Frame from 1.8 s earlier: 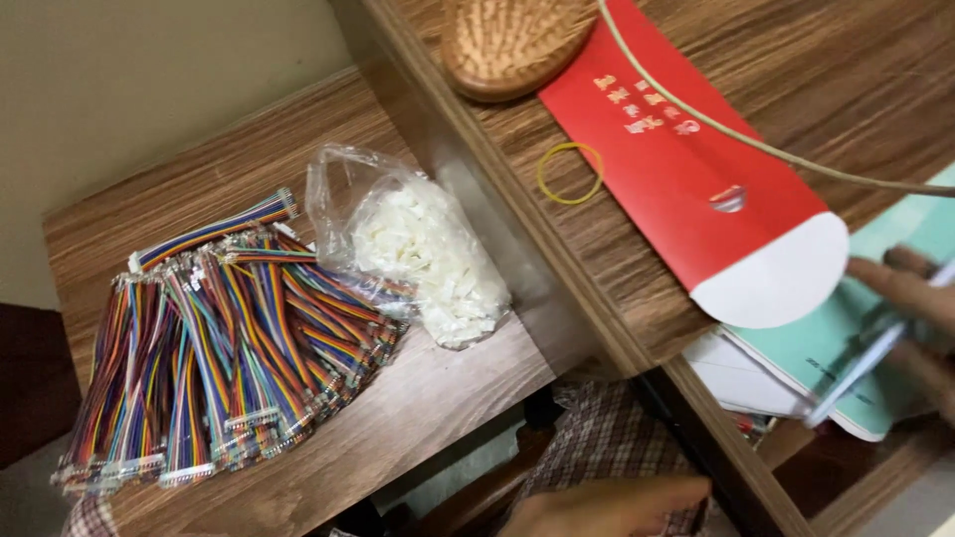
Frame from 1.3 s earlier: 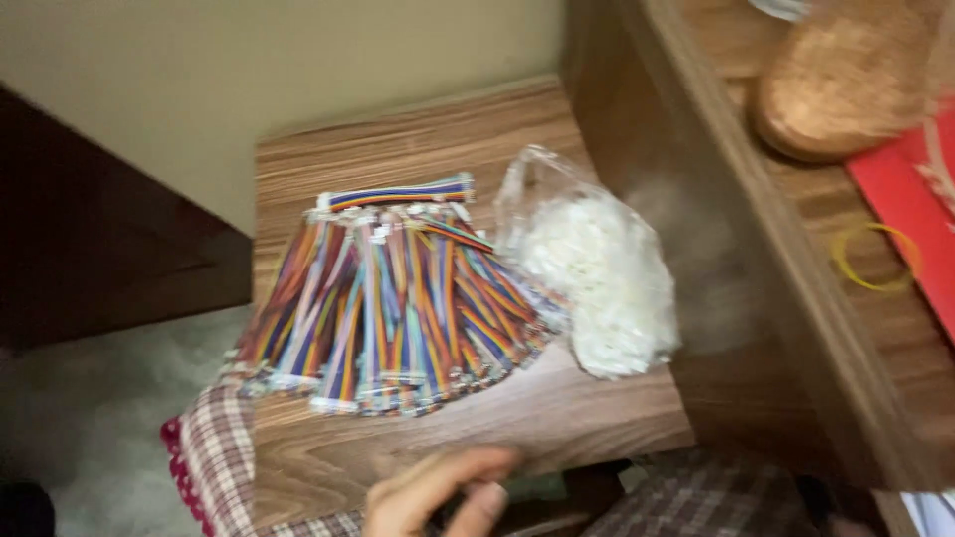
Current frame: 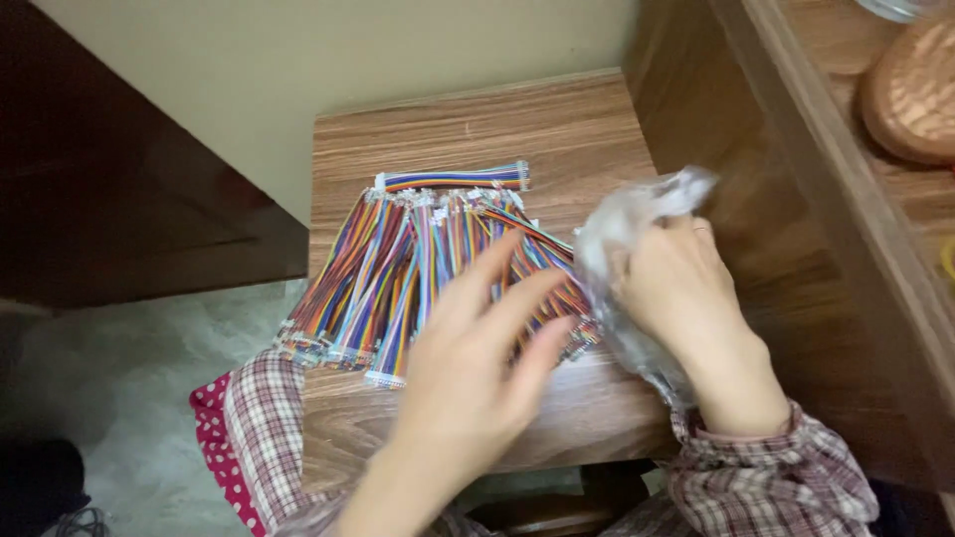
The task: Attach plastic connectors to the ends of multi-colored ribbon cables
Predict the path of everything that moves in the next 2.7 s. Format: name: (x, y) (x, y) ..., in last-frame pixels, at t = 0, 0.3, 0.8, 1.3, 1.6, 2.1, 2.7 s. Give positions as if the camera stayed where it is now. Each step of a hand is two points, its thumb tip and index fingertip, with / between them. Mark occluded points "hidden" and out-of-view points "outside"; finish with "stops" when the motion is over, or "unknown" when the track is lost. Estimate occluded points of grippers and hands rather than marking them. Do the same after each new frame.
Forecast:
clear plastic bag of white connectors: (627, 268) (635, 277) (648, 279) (654, 299) (660, 293) stops
pile of rainbow ribbon cables: (433, 283) (450, 288) (484, 295) stops
handful of white plastic connectors: hidden hidden hidden hidden (702, 415) (584, 470) (557, 529)
left hand: (556, 325)/(552, 274) (335, 333)/(313, 296) (405, 358)/(402, 322) (374, 360)/(378, 356) (381, 397)/(387, 398) (486, 516)/(467, 477) (395, 397)/(394, 417)
right hand: (619, 247)/(639, 251) (614, 263)/(646, 260) (652, 238)/(662, 232) (709, 240)/(698, 215) (705, 312)/(663, 322) (604, 412)/(560, 401) (542, 463)/(511, 448)

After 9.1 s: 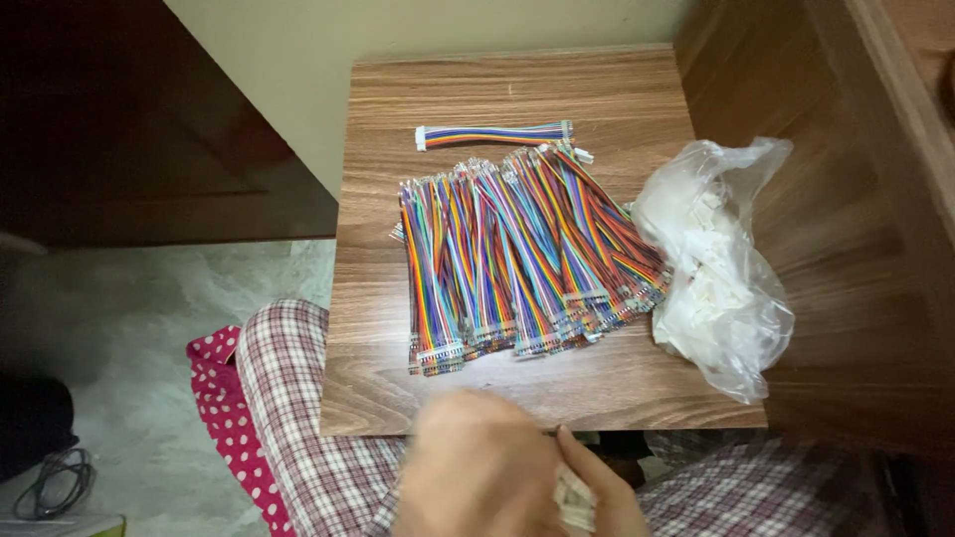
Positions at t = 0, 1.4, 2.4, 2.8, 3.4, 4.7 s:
handful of white plastic connectors: (575, 500) (578, 521) (584, 532) hidden hidden hidden
rainbow ribbon cable: hidden (487, 395) (491, 435) (497, 439) (492, 472) (546, 475)
left hand: (533, 443)/(532, 450) (419, 414)/(477, 382) (528, 480)/(545, 456) (519, 446)/(541, 432) (515, 424)/(543, 406) (563, 489)/(571, 514)
right hand: (547, 404)/(516, 428) (527, 475)/(509, 485) (515, 531)/outside unknown

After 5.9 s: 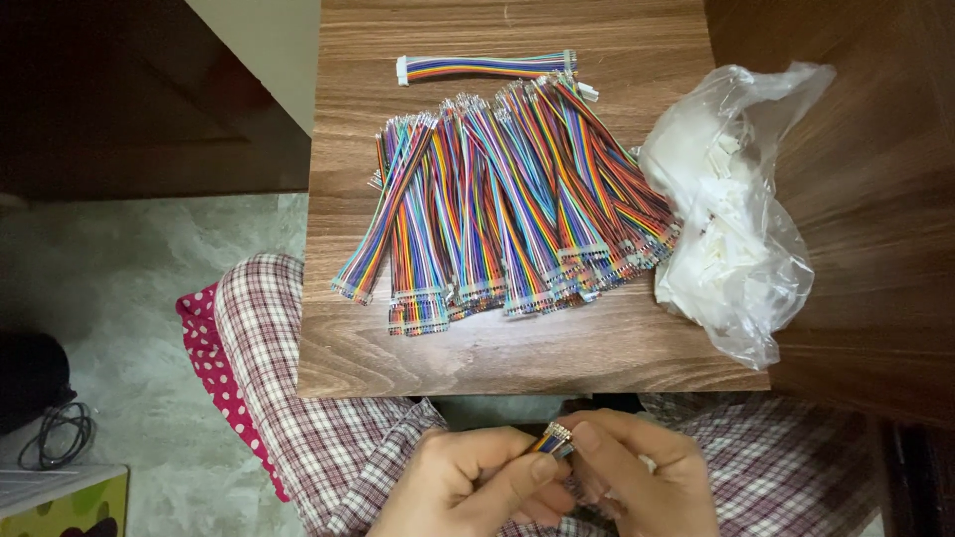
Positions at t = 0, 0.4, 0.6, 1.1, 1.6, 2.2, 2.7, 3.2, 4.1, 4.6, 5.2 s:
handful of white plastic connectors: (631, 481) (644, 467) (639, 463) (631, 471) (616, 522) (629, 465) hidden hidden hidden hidden hidden
rainbow ribbon cable: (543, 449) (543, 449) (541, 447) (543, 453) (546, 454) (545, 459) (545, 459) (535, 463) (530, 464) (531, 474) (535, 471)
left hand: (559, 467)/(562, 496) (562, 468)/(562, 497) (554, 463)/(562, 486) (560, 470)/(569, 501) (560, 472)/(574, 497) (562, 481)/(567, 514) (551, 475)/(559, 511) (557, 474)/(537, 523) (537, 472)/(537, 494) unknown
right hand: (580, 432)/(559, 424) (578, 434)/(565, 419) (577, 430)/(565, 422) (579, 437)/(570, 444) (582, 434)/(604, 519) (552, 442)/(536, 452) (564, 430)/(528, 449) (546, 438)/(528, 453) (547, 440)/(519, 451) (543, 451)/(528, 458) (549, 446)/(533, 460)

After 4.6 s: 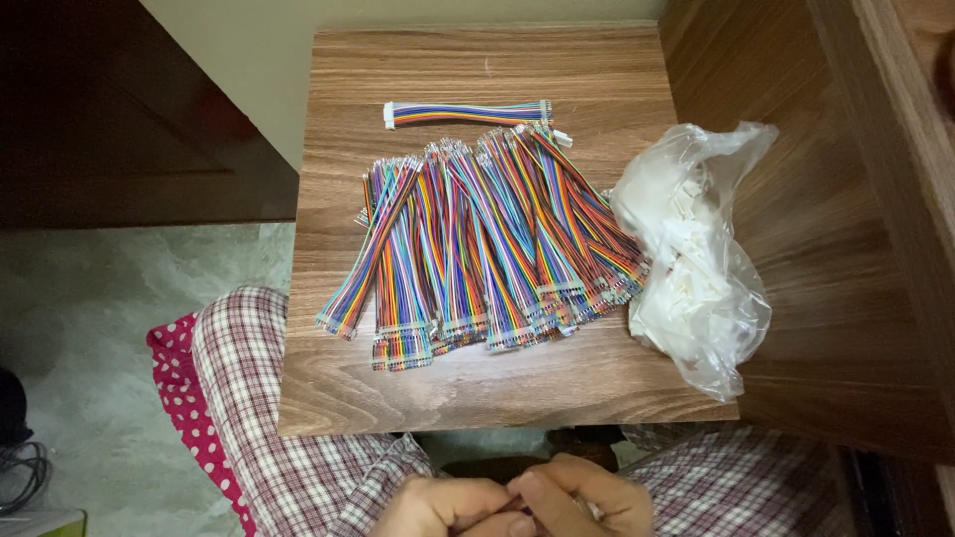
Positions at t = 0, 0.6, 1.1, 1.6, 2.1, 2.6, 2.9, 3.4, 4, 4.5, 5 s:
handful of white plastic connectors: hidden hidden (583, 507) (577, 518) (572, 535) (584, 531) (588, 530) outside outside outside outside
rainbow ribbon cable: (515, 504) (519, 501) (517, 476) (518, 498) (521, 494) (516, 491) (498, 478) (495, 476) (502, 476) (511, 500) (501, 524)
small white plastic connector: hidden hidden hidden (539, 472) (537, 479) (536, 486) (535, 491) (543, 516) (542, 502) (512, 479) (533, 504)
right hand: (527, 481)/(512, 489) (532, 476)/(517, 490) (575, 473)/(536, 446) (554, 451)/(531, 466) (551, 465)/(529, 466) (540, 477)/(525, 470) (539, 484)/(505, 444) (549, 515)/(510, 450) (542, 491)/(510, 440) (528, 491)/(503, 465) (537, 494)/(522, 495)

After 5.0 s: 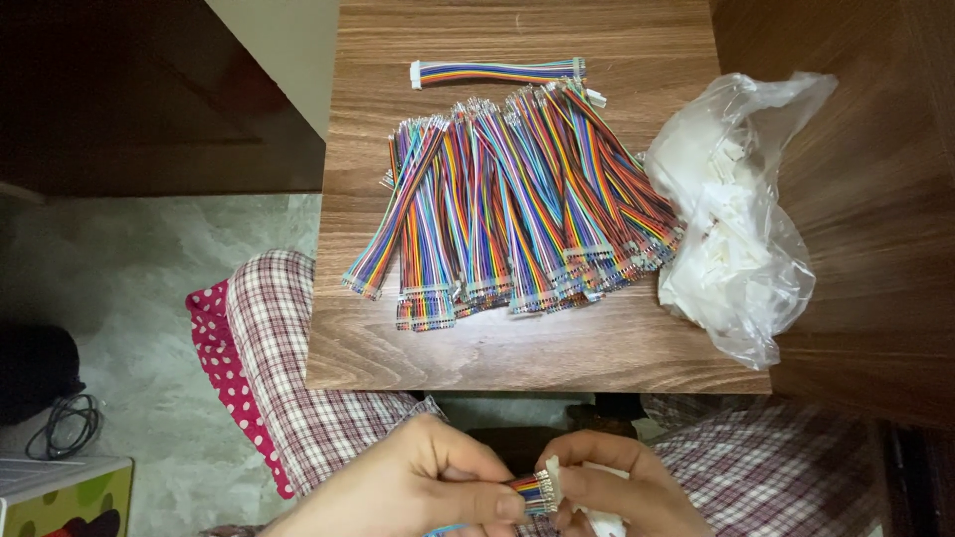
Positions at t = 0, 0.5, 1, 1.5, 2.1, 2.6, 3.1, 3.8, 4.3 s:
handful of white plastic connectors: (603, 521) (604, 526) (605, 526) (607, 506) (608, 481) (608, 483) (609, 482) (604, 484) (602, 488)
small white plastic connector: (552, 477) (548, 487) (547, 488) (545, 486) (541, 483) (538, 483) (544, 494) (538, 494) (539, 503)
left hand: (526, 510)/outside (522, 506)/(503, 536) (520, 508)/(501, 534) (521, 499)/(504, 530) (518, 494)/(512, 521) (521, 499)/(500, 528) (525, 507)/(503, 534) (518, 509)/(507, 531) (522, 511)/outside
right hand: (556, 468)/(541, 468) (555, 476)/(537, 467) (555, 483)/(537, 472) (557, 484)/(540, 467) (549, 482)/(535, 463) (544, 491)/(539, 479) (550, 486)/(540, 478) (547, 491)/(537, 475) (548, 498)/(535, 483)

